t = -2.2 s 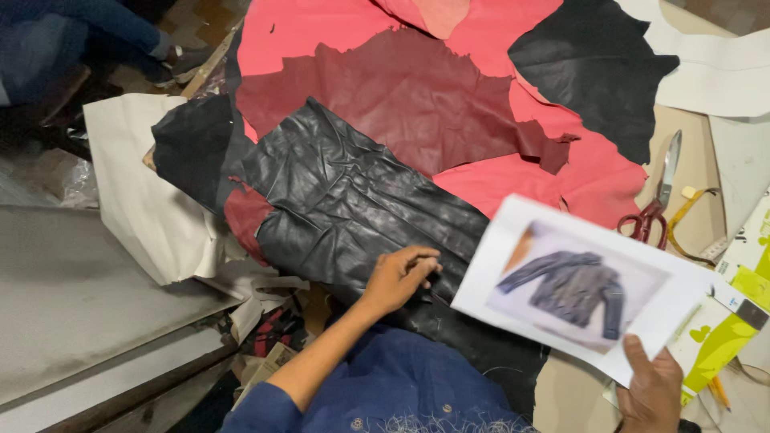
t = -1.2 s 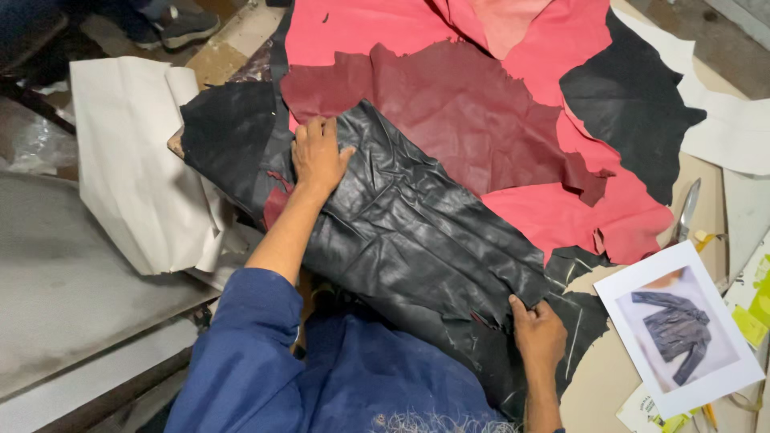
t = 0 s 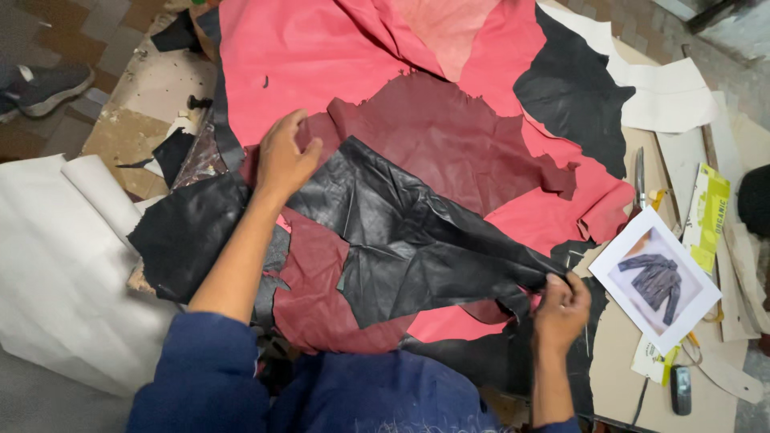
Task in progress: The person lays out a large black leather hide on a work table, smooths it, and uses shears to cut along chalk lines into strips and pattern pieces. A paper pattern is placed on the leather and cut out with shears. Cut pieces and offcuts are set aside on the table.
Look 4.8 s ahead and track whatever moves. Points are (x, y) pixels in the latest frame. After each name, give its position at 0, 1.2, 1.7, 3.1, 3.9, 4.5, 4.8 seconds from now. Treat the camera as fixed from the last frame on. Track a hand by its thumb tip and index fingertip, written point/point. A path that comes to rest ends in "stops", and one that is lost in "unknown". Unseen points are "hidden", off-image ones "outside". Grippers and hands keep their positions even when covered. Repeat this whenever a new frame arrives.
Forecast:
small wrinkled black leather piece: (409, 241) (417, 240) (583, 195) (608, 124) stops
maroon leather piece: (439, 144) (422, 175) (480, 191) (661, 118) stops
large pink leather hide: (337, 60) (337, 60) (337, 60) (422, 150) (409, 94) stops
large black leather hide: (229, 144) (229, 144) (229, 144) (229, 144) (229, 144) (395, 203) (402, 210)
left hand: (318, 141)/(302, 106) (386, 154)/(390, 116) (368, 193)/(372, 168) (422, 302)/(419, 295) (432, 274)/(441, 230) (401, 266)/(411, 250) (411, 272)/(391, 272)
right hand: (559, 276)/(563, 272) (488, 258)/(486, 247) (674, 186)/(669, 173) (578, 310)/(576, 308) (565, 306)/(567, 303) (545, 303)/(547, 302) (482, 272)/(459, 279)

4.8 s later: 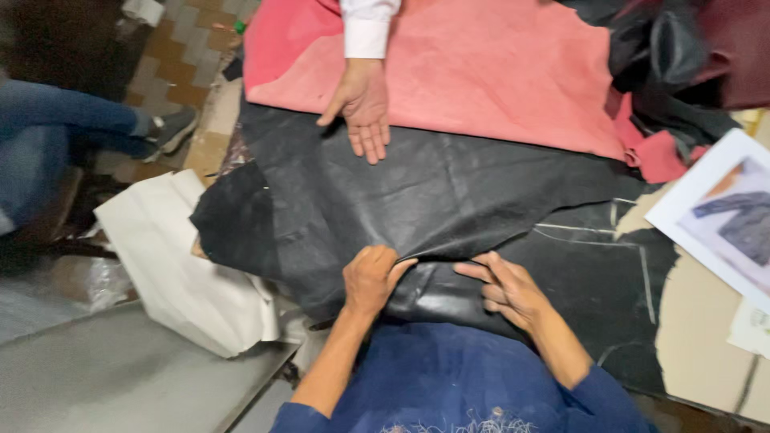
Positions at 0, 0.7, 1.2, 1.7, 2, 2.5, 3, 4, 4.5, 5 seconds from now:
large black leather hide: (397, 198) (403, 207) (328, 209) (286, 218) (296, 215) (337, 216) (341, 232) (456, 103) (417, 96) (417, 96)
chalk-marked black leather hide: (577, 283) (577, 283) (577, 283) (577, 283) (577, 283) (577, 283) (577, 283) (577, 283) (411, 264) (407, 256)
left hand: (410, 263)/(390, 264) (321, 256)/(287, 230) (281, 258)/(260, 264) (239, 268)/(245, 281) (253, 278)/(257, 286) (354, 331)/(353, 315) (330, 301)/(337, 283) (404, 167)/(413, 130) (248, 222)/(229, 203) (240, 194)/(218, 183)
right hand: (495, 258)/(473, 265) (475, 259)/(480, 277) (413, 232)/(410, 215) (431, 214)/(428, 190) (461, 203)/(466, 178) (404, 257)/(408, 230) (547, 231)/(466, 189) (526, 315)/(502, 300) (625, 337)/(658, 345) (627, 335)/(642, 351)

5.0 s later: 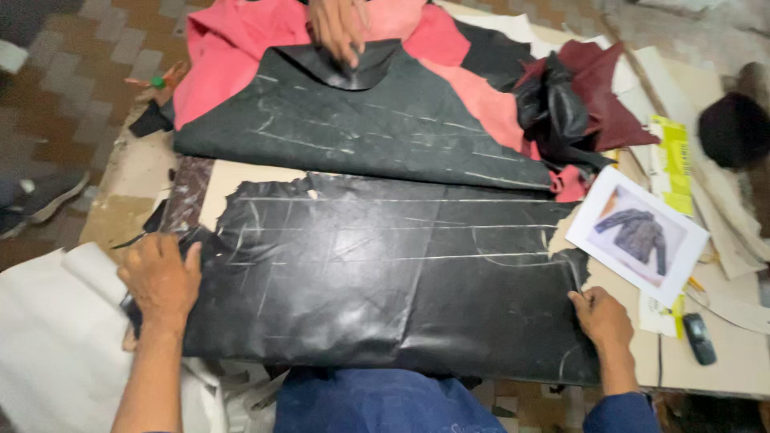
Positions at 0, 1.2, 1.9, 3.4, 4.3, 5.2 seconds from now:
printed jacket photo: (636, 235) (636, 235) (687, 232) (644, 229) stops
chalk-marked black leather hide: (379, 277) (369, 284) (398, 284) (386, 327) (386, 327) (412, 325)
red-handled shears: hidden hidden (581, 190) (548, 175) (588, 204) (565, 336)
left hand: (198, 252)/(174, 245) (185, 265)/(186, 253) (400, 329)/(374, 310) (510, 352)/(491, 319) (327, 344)/(285, 350) (292, 373)/(257, 381)
right hand: (572, 301)/(586, 312) (566, 279)/(580, 277) (603, 269)/(623, 247) (544, 190)/(556, 173) (588, 241)/(590, 235) (593, 356)/(609, 342)

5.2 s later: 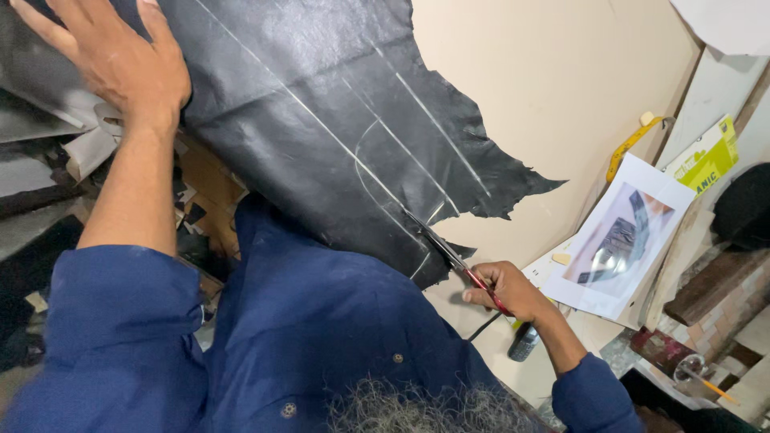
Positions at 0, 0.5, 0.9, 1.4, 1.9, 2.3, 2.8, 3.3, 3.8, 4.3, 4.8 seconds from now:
chalk-marked black leather hide: (337, 126) (328, 128) (319, 127) (308, 125) (306, 128) (303, 125) (293, 127) (283, 124) (271, 118) (258, 129) (257, 124)
red-handled shears: (460, 265) (451, 270) (435, 260) (414, 238) (395, 220) (374, 200) (349, 177) (322, 151) (292, 121) (263, 102) (238, 75)
left hand: (147, 35)/outside (150, 26)/outside (145, 22)/outside (145, 22)/outside (147, 11)/outside (143, 20)/outside (141, 19)/outside (143, 17)/outside (137, 23)/outside (138, 32)/outside (135, 45)/(69, 9)
right hand: (464, 297)/(488, 299) (451, 301)/(472, 302) (431, 292)/(456, 295) (412, 272)/(441, 276) (392, 253)/(419, 259) (372, 229)/(397, 237) (347, 207)/(376, 218) (321, 177)/(357, 193) (295, 150)/(332, 168) (266, 128)/(306, 148) (246, 109)/(285, 130)

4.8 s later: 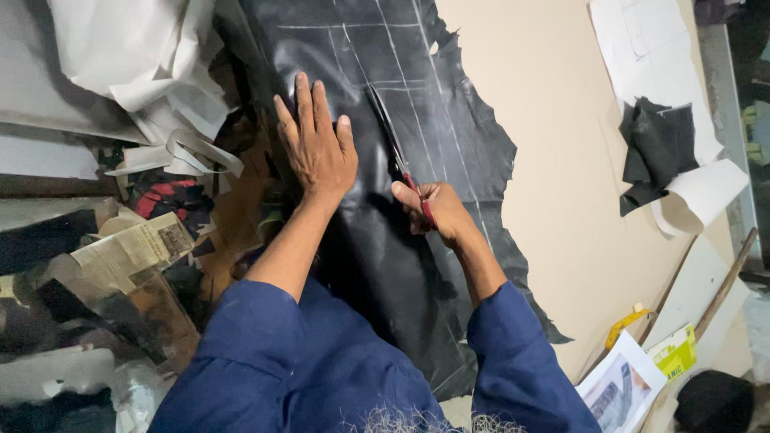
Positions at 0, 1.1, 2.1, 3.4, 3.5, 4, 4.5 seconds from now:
chalk-marked black leather hide: (391, 198) (368, 120) (359, 100) (371, 118) (363, 108) (346, 84) outside
red-handled shears: (402, 166) (387, 117) (375, 90) (320, 27) (314, 16) (313, 1) (326, 38)
left hand: (343, 119)/(315, 83) (303, 20)/outside outside outside outside outside outside
right hand: (397, 189)/(412, 211) (382, 142)/(404, 168) (362, 112)/(385, 139) (304, 38)/(290, 76) (299, 18)/(281, 56) outside/(276, 27) (294, 54)/(295, 84)

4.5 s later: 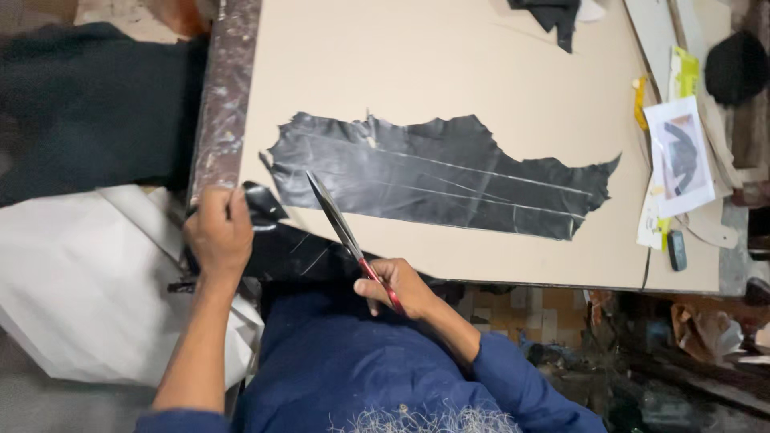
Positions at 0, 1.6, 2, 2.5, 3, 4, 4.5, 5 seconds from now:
chalk-marked black leather hide: (289, 250) (615, 228) (632, 240) stops
chalk-lined black leather strip: (433, 178) (415, 195) (403, 205) (409, 176) (431, 182) (401, 180) (380, 182) (415, 179)
red-handled shears: (357, 255) hidden (537, 270) (502, 319) (509, 309) (497, 313) (505, 276) (533, 251)
left hand: (243, 186)/(236, 200) (299, 160)/(284, 152) (316, 152)/(297, 140) (464, 226)/(475, 209) (510, 259)/(523, 251) (510, 262)/(517, 257) (500, 251)/(526, 245) (361, 114)/(358, 80)
right hand: (360, 285)/(375, 294) (667, 198)/(680, 203) (530, 294)/(527, 296) (520, 344)/(507, 353) (504, 326)/(508, 345) (494, 328)/(493, 344) (490, 280)/(494, 284) unknown

